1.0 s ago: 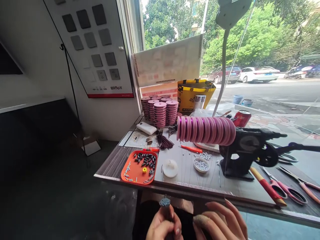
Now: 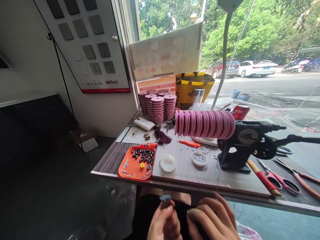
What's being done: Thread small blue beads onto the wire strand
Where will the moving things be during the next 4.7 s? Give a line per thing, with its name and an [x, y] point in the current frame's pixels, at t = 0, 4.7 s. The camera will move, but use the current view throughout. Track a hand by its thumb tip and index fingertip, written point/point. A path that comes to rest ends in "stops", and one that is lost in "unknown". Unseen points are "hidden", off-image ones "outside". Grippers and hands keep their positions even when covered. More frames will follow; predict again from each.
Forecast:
left hand: [171, 204]/[173, 204] [167, 197]/[168, 205]

